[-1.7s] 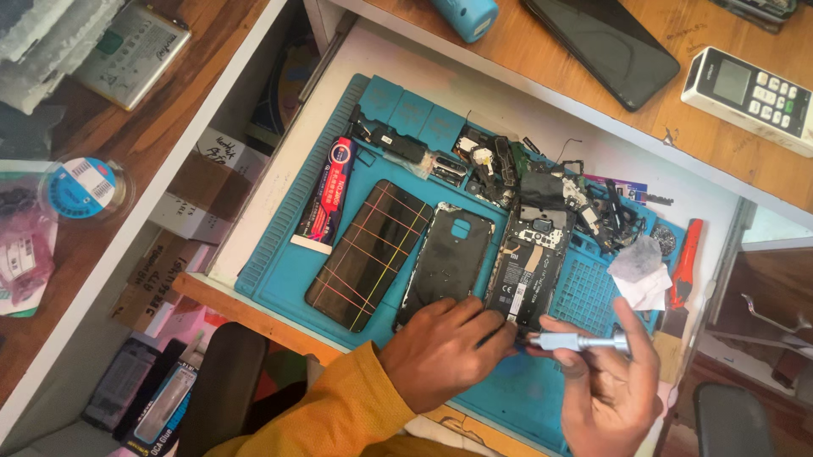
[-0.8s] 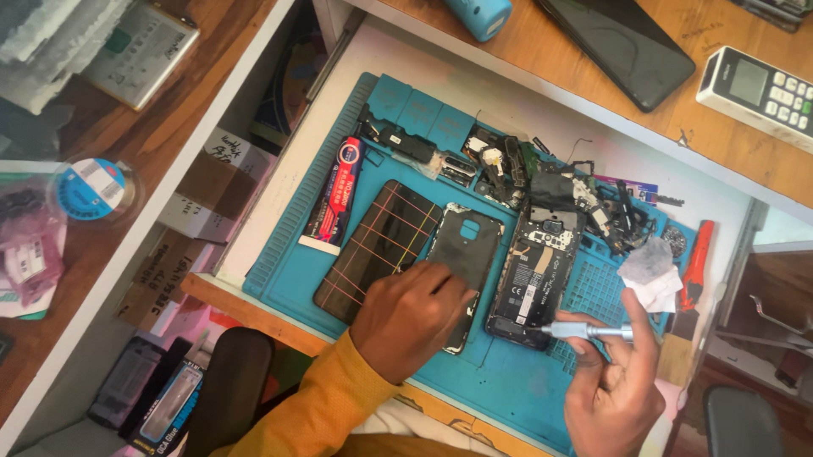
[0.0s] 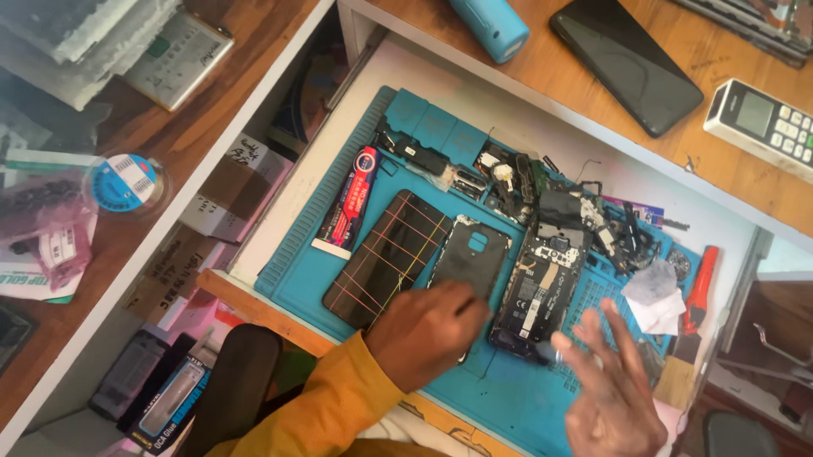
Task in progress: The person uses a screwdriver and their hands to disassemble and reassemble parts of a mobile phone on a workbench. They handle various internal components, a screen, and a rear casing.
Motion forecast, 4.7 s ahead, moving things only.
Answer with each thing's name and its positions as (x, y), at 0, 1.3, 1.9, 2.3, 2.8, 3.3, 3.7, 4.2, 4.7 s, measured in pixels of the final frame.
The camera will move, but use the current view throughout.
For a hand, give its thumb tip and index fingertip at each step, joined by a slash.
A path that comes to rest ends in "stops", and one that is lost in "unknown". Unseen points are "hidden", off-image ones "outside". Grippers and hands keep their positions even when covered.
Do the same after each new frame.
light blue metal precision screwdriver: (560, 354) (556, 365) (553, 365) (556, 370) (562, 362) (602, 363) (580, 344) (569, 347) (541, 361)
left hand: (466, 328)/(469, 322) (495, 377)/(524, 341) (506, 370)/(518, 345) (516, 366)/(523, 353) (514, 366)/(518, 352) (502, 364)/(519, 341) (476, 318)/(460, 305) (471, 315)/(461, 309) (482, 359)/(496, 341)
right hand: (591, 389)/(568, 340) (562, 378)/(580, 352) (571, 379)/(579, 352) (578, 389)/(576, 358) (566, 379)/(594, 344) (594, 371)/(655, 337) (569, 349)/(632, 307) (560, 353)/(599, 312) (573, 392)/(544, 349)

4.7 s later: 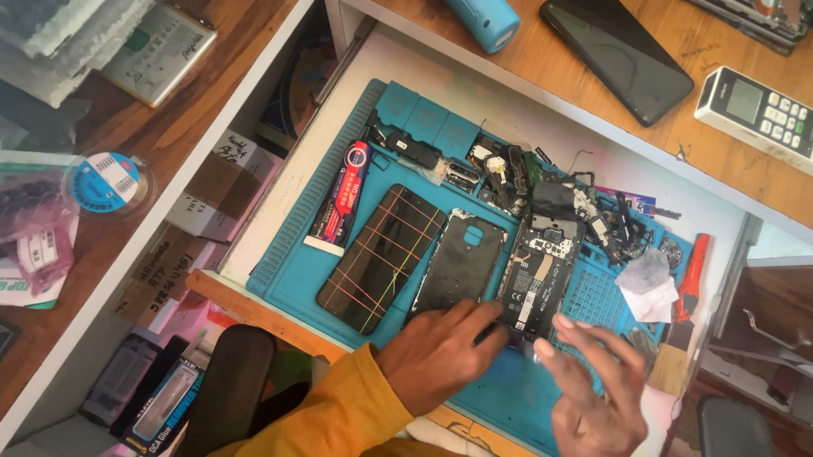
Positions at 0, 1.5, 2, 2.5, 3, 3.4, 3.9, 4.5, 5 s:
light blue metal precision screwdriver: (539, 354) (545, 364) (563, 365) (583, 361) (584, 350) (565, 327) (547, 333) (515, 342) (508, 349)
left hand: (479, 353)/(493, 335) (498, 372)/(505, 353) (496, 376)/(500, 362) (500, 366)/(504, 335) (485, 339)/(475, 322) (473, 308)/(459, 296) (485, 320)/(476, 306) (473, 356)/(483, 339) (471, 351)/(475, 339)
right hand: (570, 384)/(542, 343) (554, 376)/(568, 335) (560, 371)/(601, 334) (575, 366)/(630, 333) (571, 357)/(632, 318) (553, 338)/(604, 291) (539, 339)/(581, 294) (513, 347)/(521, 314) (517, 372)/(502, 334)

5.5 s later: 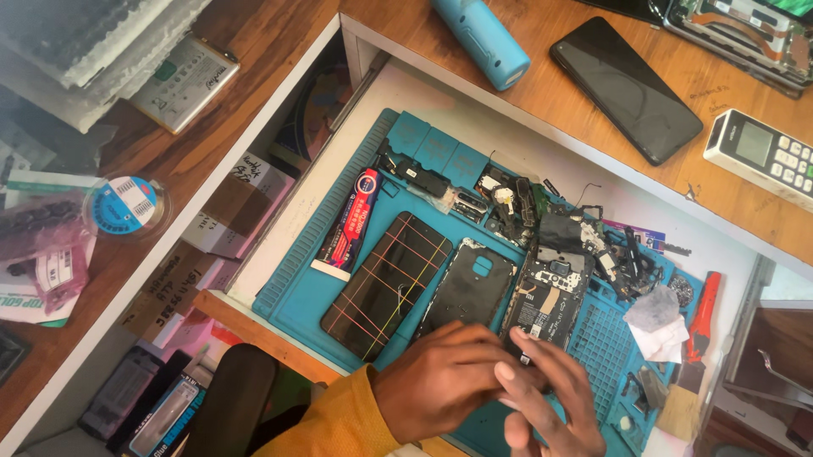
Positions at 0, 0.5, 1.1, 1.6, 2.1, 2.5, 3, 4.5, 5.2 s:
light blue metal precision screwdriver: (508, 399) (510, 400) (511, 408) (512, 415) (515, 405) (519, 403) hidden hidden (513, 409)
right hand: (510, 398)/(502, 361) (513, 408)/(502, 360) (519, 406)/(510, 360) (514, 412)/(496, 372) (533, 406)/(507, 361) (529, 401)/(509, 361) (526, 408)/(504, 371) (522, 413)/(490, 382) (501, 417)/(500, 371)

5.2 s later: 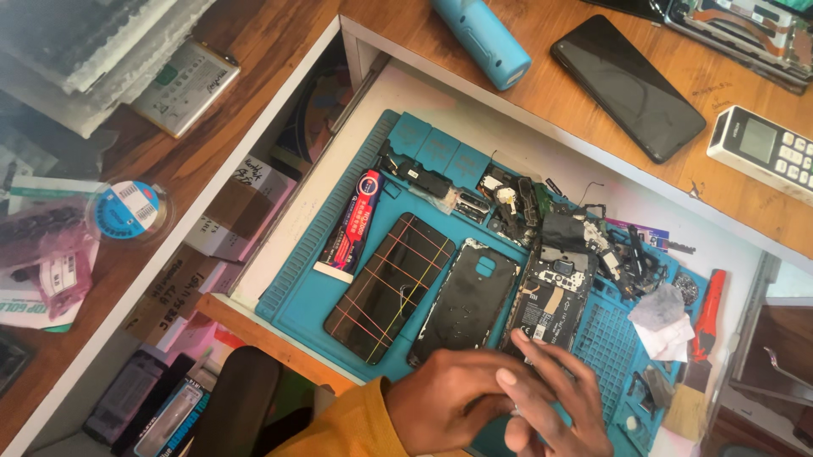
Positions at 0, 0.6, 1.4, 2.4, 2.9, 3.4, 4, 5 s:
left hand: (506, 407)/(531, 391) (506, 401)/(524, 382) (503, 398)/(521, 379) (494, 393)/(514, 388) (494, 397)/(526, 382) (510, 390)/(516, 376) (487, 391)/(519, 382) (488, 396)/(527, 385)
right hand: (504, 418)/(501, 372) (505, 410)/(503, 365) (511, 422)/(506, 365) (513, 416)/(508, 361) (518, 413)/(517, 357) (513, 419)/(509, 362) (504, 408)/(500, 365) (513, 400)/(507, 366)

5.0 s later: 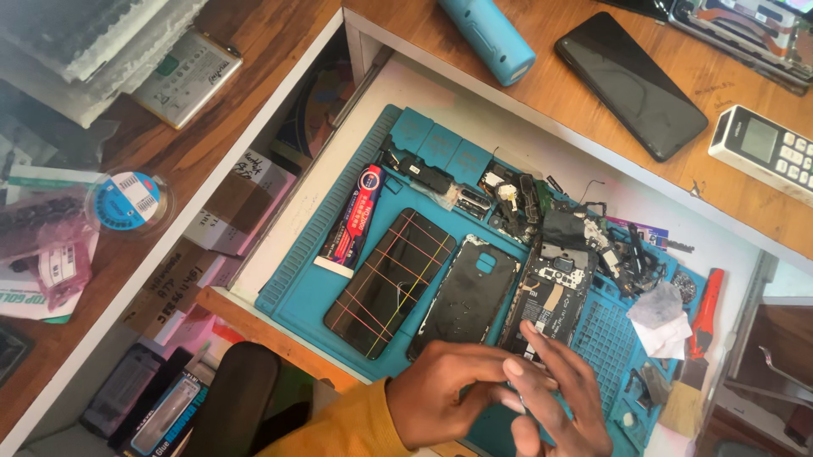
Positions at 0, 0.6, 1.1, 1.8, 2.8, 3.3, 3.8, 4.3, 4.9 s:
light blue metal precision screwdriver: (518, 397) (530, 377) (530, 370) hidden (510, 365) (523, 373) (550, 366) (566, 359) (562, 355)
left hand: (490, 390)/(530, 380) (493, 372)/(502, 334) (484, 367)/(495, 343) (480, 363)/(492, 350) (482, 378)/(494, 362) (483, 383)/(486, 370) (485, 379)/(493, 363) (498, 369)/(493, 353) (484, 369)/(491, 361)
right hand: (515, 395)/(510, 361) (522, 384)/(541, 356) (524, 373)/(534, 352) (530, 407)/(497, 367) (526, 398)/(515, 363) (517, 378)/(541, 347) (542, 368)/(587, 333) (554, 361)/(610, 322) (547, 357)/(603, 316)

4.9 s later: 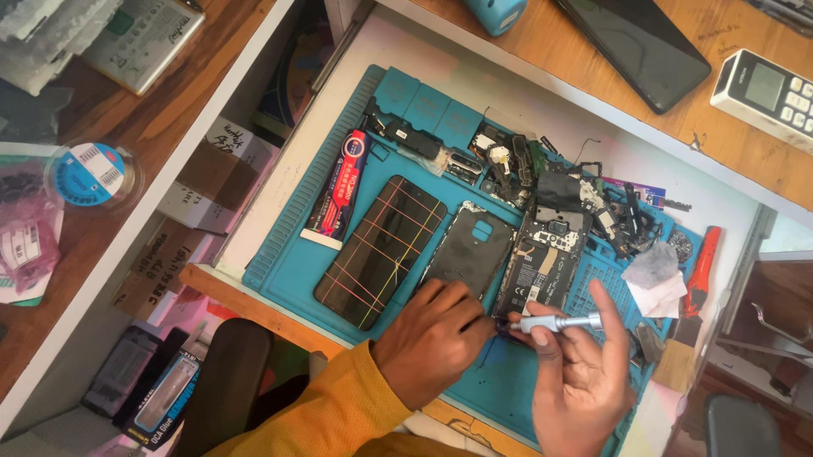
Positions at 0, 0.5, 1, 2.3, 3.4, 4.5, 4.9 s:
light blue metal precision screwdriver: (555, 322) (555, 321) (514, 331) hidden hidden (532, 331) (535, 331)
left hand: (476, 341)/(483, 332) (465, 320)/(454, 313) (453, 307)/(448, 295) (472, 341)/(485, 311) (478, 345)/(490, 314) (485, 335)/(487, 314) (486, 335)/(488, 315)
right hand: (540, 326)/(597, 282) (541, 325)/(596, 286) (509, 337)/(521, 314) (529, 373)/(513, 323) (520, 357)/(527, 331) (517, 342)/(557, 305) (535, 337)/(566, 300)

